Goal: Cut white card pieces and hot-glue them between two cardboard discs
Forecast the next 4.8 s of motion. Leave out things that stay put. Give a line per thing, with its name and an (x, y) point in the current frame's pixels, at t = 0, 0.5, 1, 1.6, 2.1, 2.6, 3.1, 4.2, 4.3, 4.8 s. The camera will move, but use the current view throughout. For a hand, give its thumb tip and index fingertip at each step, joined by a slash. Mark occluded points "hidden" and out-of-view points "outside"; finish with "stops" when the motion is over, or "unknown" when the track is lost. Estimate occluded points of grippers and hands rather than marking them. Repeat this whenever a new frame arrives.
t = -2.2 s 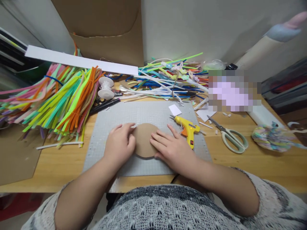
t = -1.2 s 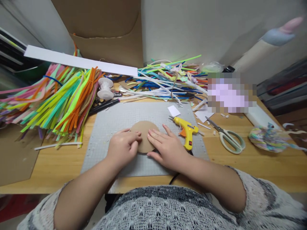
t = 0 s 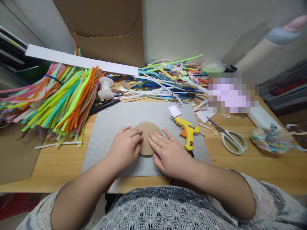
layered cardboard disc: (147, 139) (147, 139) (146, 139) (151, 135) (150, 142) (149, 142) (149, 142) (151, 139) (152, 139) (152, 143)
left hand: (137, 142)/(144, 141) (136, 142)/(144, 140) (134, 139)/(143, 131) (134, 141)/(140, 126) (136, 143)/(144, 136) (137, 146)/(146, 141) (137, 145)/(146, 141) (150, 152)/(150, 128) (146, 148)/(152, 130) (135, 131)/(153, 138)
right hand: (153, 154)/(147, 140) (155, 155)/(147, 139) (148, 158)/(146, 140) (166, 144)/(159, 128) (161, 154)/(152, 139) (157, 158)/(152, 143) (158, 156)/(151, 143) (176, 125)/(164, 118) (175, 128)/(162, 119) (160, 142)/(157, 134)

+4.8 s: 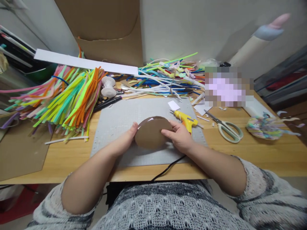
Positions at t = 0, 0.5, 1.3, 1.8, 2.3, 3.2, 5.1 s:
layered cardboard disc: (153, 133) (154, 130) (154, 133) (149, 129) (150, 124) stops
left hand: (137, 121)/(154, 130) (141, 119)/(148, 124) (150, 138)/(147, 133) (135, 119)/(131, 109) (140, 129)/(144, 117) (138, 129)/(135, 115) (139, 124)/(139, 117)
right hand: (161, 131)/(158, 125) (161, 125)/(157, 123) (158, 137)/(155, 131) (168, 123)/(169, 113) (174, 122)/(174, 112) (167, 123)/(165, 118) (234, 84)/(235, 88)

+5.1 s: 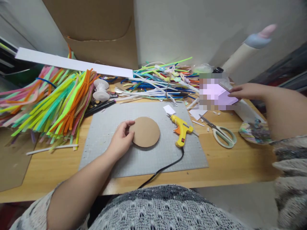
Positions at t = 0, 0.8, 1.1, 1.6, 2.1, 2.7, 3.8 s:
layered cardboard disc: (145, 132) (145, 132) (145, 132) (145, 132) (145, 132) (145, 132) (133, 135)
left hand: (134, 131)/(134, 123) (136, 132)/(135, 123) (136, 132)/(135, 123) (136, 133)/(135, 123) (136, 133)/(135, 123) (136, 133)/(135, 123) (139, 135)/(139, 121)
right hand: (228, 90)/(229, 93) (221, 85)/(216, 85) (219, 86)/(215, 84) (219, 87)/(221, 77) (222, 89)/(224, 79) (220, 82)/(223, 75) (141, 110)/(135, 94)

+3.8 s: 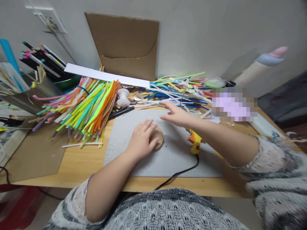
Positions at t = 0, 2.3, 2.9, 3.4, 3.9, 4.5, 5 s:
layered cardboard disc: (153, 137) hidden (140, 127) (140, 127) (140, 127) (140, 127) (152, 124)
yellow hot glue gun: (195, 141) (195, 141) (198, 136) (193, 141) (69, 160) (42, 162) (42, 162)
cardboard sheet with a curved cut edge: (129, 68) (109, 117) outside (291, 105) (246, 101) (213, 125) hidden
left hand: (157, 138)/(157, 125) (105, 136)/(104, 143) (203, 162)/(201, 141) (186, 164)/(191, 159) (78, 184)/(79, 172) (88, 158)/(74, 148) (154, 134)/(147, 117)
right hand: (160, 116)/(155, 102) (209, 141)/(204, 136) outside unknown

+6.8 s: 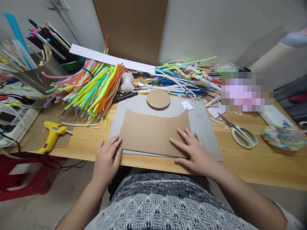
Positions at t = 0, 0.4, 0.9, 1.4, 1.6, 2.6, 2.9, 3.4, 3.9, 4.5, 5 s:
cardboard sheet with a curved cut edge: (154, 134) (145, 133) stops
left hand: (120, 150)/(122, 140) (115, 154)/(113, 142) (138, 173)/(147, 169) (123, 162)/(123, 148) (124, 162)/(124, 148) (124, 165)/(127, 152) (123, 162)/(125, 151) (122, 159)/(125, 150) (132, 159)/(139, 149) (135, 154)/(140, 149) (136, 154)/(140, 149)
right hand: (177, 156)/(172, 138) (166, 153)/(159, 140) (165, 153)/(158, 140) (165, 153)/(158, 140) (165, 152)/(158, 140) (168, 153)/(159, 142) (168, 153)/(158, 141) (167, 153)/(160, 141) stops

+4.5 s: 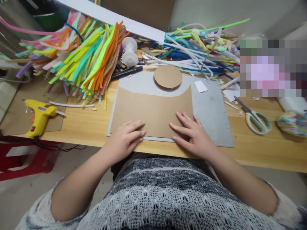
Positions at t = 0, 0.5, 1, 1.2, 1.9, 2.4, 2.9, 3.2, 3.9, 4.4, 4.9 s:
left hand: (141, 139)/(147, 134) (142, 139)/(146, 134) (143, 140)/(145, 138) (143, 140)/(146, 137) (127, 145)/(128, 130) (128, 145)/(128, 131) (128, 145)/(127, 130) (127, 145)/(126, 131) (126, 145)/(123, 131) stops
right hand: (174, 137)/(169, 125) (174, 137)/(169, 126) (148, 140)/(136, 125) (139, 143)/(131, 120) (140, 136)/(130, 121) stops

